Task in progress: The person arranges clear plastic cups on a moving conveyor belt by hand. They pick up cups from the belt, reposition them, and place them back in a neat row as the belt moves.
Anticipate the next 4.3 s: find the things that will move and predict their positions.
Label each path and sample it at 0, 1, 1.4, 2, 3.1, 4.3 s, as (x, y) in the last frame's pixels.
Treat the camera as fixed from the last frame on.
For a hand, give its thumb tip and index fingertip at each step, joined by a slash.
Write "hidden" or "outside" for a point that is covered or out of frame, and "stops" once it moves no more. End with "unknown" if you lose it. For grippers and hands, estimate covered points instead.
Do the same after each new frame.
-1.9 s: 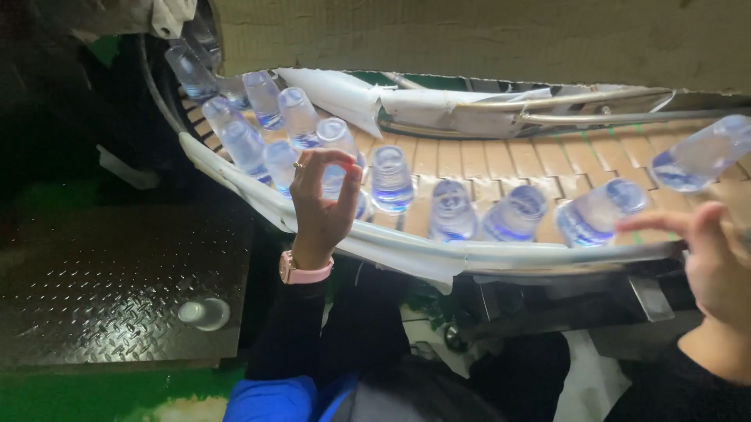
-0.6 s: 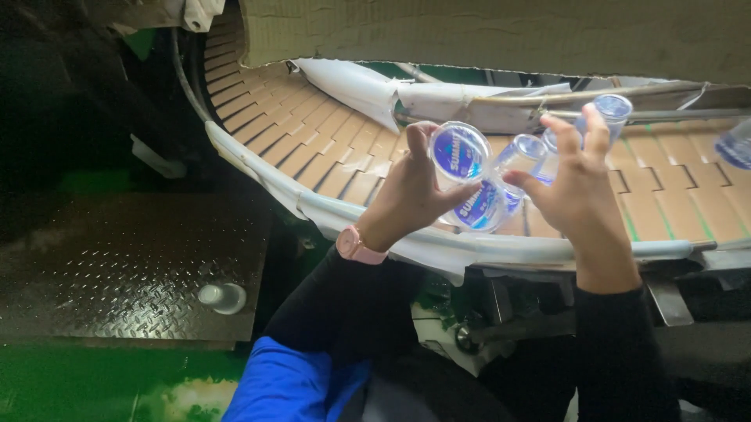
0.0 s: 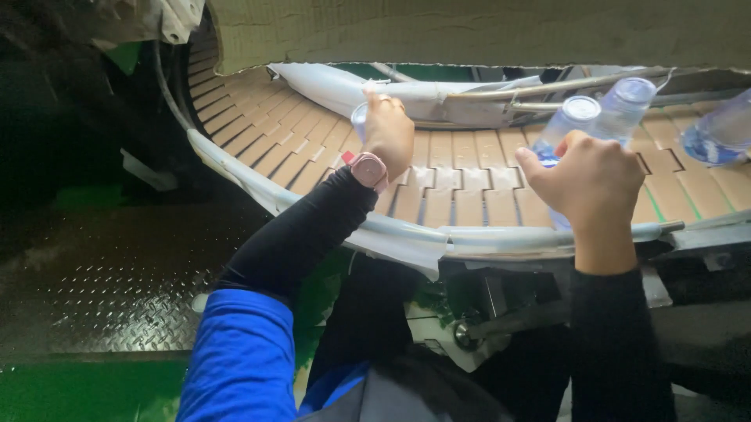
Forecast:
clear plastic cup with blue lid: hidden hidden (316, 171) (569, 137) hidden hidden
clear plastic cup with blue lid: hidden hidden hidden hidden (381, 161) (571, 123)
left hand: (402, 140)/(396, 126) (350, 148)/(330, 95) (321, 136)/(326, 151) (401, 184)/(404, 143) (386, 176)/(371, 141) (372, 165)/(353, 136)

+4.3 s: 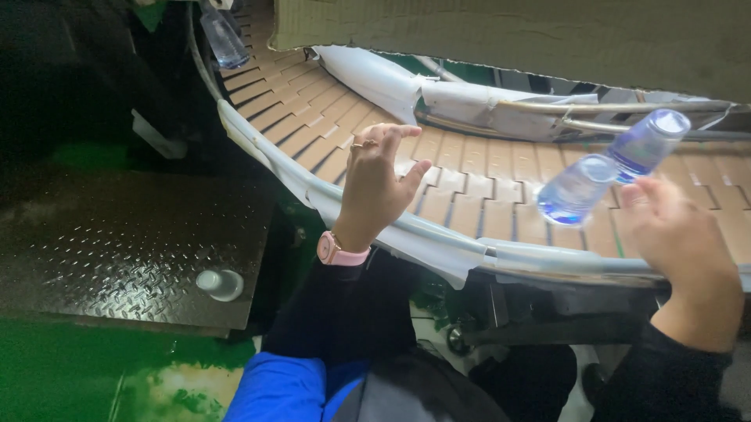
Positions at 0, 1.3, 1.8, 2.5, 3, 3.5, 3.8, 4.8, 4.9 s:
clear plastic cup with blue lid: hidden hidden hidden (357, 153) (442, 185) (404, 115) (505, 142) hidden hidden
clear plastic cup with blue lid: hidden hidden hidden hidden (588, 221) (688, 208) (737, 202) hidden hidden
left hand: (429, 163)/(416, 130) (519, 185)/(544, 105) (443, 143)/(429, 109) (449, 157)/(452, 144) (468, 221)/(445, 165) (457, 178)/(444, 134) (477, 186)/(476, 139) (407, 161)/(384, 111) (396, 161)/(381, 112)
right hand: (628, 186)/(642, 198) (655, 257)/(617, 264) outside/(663, 248) (691, 186)/(730, 157) (675, 151)/(680, 119) unknown

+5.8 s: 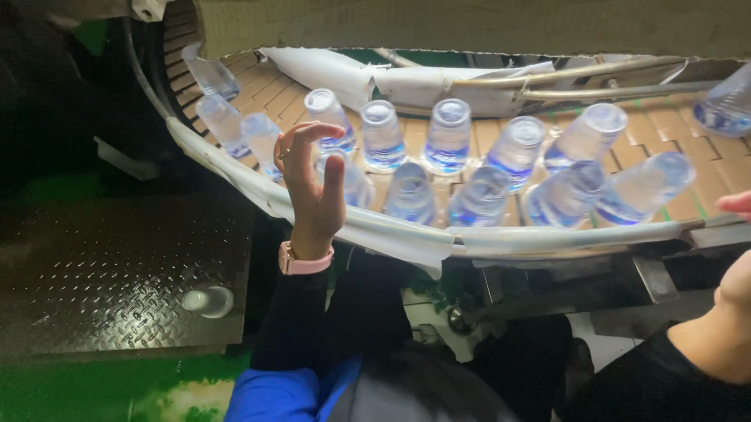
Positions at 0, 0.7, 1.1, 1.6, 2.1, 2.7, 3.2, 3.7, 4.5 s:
clear plastic cup with blue lid: hidden (416, 187) (411, 190) (436, 183) (512, 156) hidden hidden hidden hidden
left hand: (336, 163)/(341, 134) (420, 182)/(412, 194) (411, 188)/(416, 167) (411, 198)/(416, 186) (399, 181)/(399, 155) (313, 168)/(309, 125) (304, 176)/(330, 142) (306, 172)/(332, 148) (418, 202)/(405, 180)

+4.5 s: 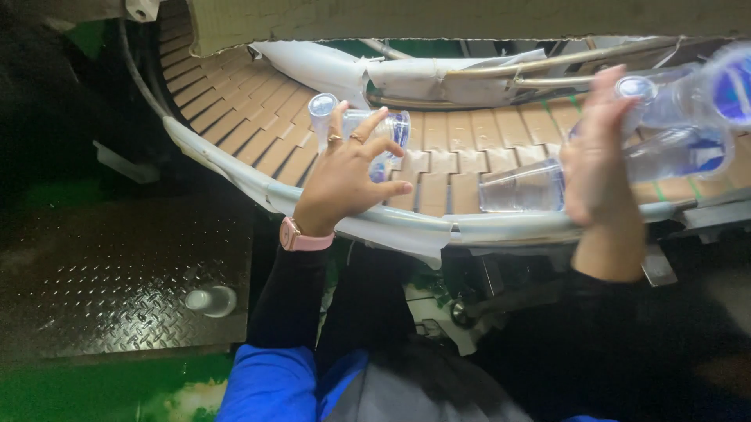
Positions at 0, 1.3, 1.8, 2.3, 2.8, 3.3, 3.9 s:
clear plastic cup with blue lid: (374, 130) (643, 84) hidden hidden hidden hidden hidden
left hand: (413, 185)/(399, 164) (391, 162)/(379, 128) (255, 150)/(203, 128) (365, 185)/(361, 106) (562, 152)/(575, 68) (387, 162)/(361, 103) (369, 154)/(348, 113)
right hand: (656, 102)/(658, 59) (465, 187)/(459, 138) (466, 181)/(471, 135) (563, 163)/(580, 136) (639, 157)/(645, 137) unknown

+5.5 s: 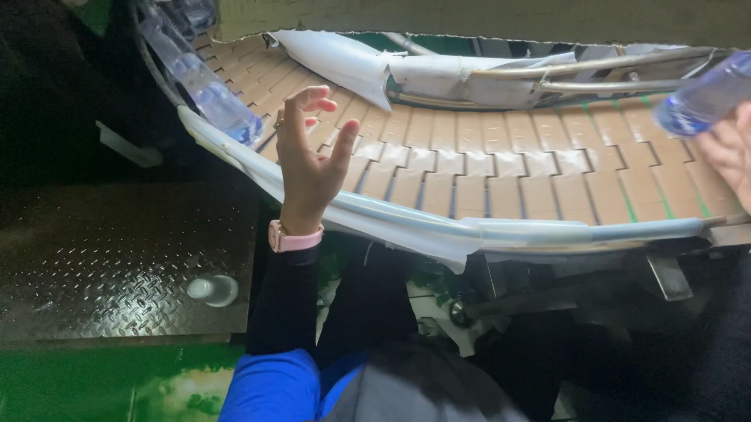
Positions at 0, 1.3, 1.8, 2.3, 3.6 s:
left hand: (352, 121)/(327, 94) (340, 114)/(308, 88) (345, 114)/(309, 84) (343, 121)/(328, 110) (347, 122)/(339, 119)
right hand: (729, 115)/(736, 129) outside/(663, 195) unknown

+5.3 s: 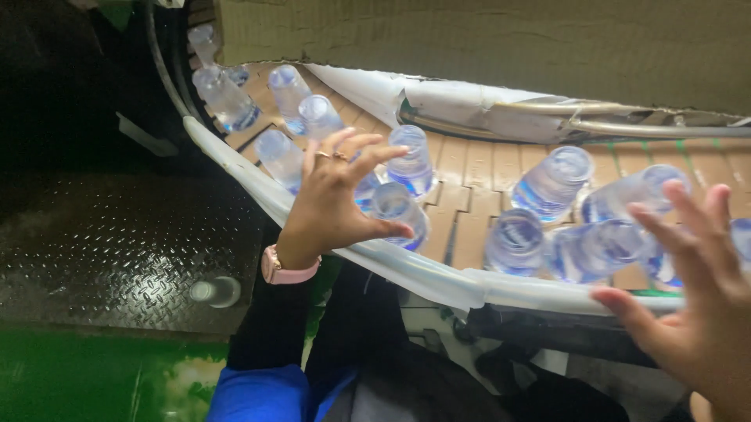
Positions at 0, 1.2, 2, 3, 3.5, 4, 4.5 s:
clear plastic cup with blue lid: hidden (376, 177) (434, 172) hidden hidden hidden hidden
clear plastic cup with blue lid: hidden hidden hidden (314, 185) (611, 178) hidden hidden
left hand: (410, 231)/(401, 155) (405, 172)/(406, 130) (452, 186)/(427, 132) (309, 166)/(327, 154) (456, 235)/(485, 153) (382, 240)/(390, 162) (466, 233)/(475, 192)
right hand: (575, 310)/(602, 217) (583, 268)/(599, 228) (569, 233)/(605, 170) (591, 243)/(615, 214) (632, 234)/(663, 184) (631, 294)/(667, 228) (738, 214)/outside

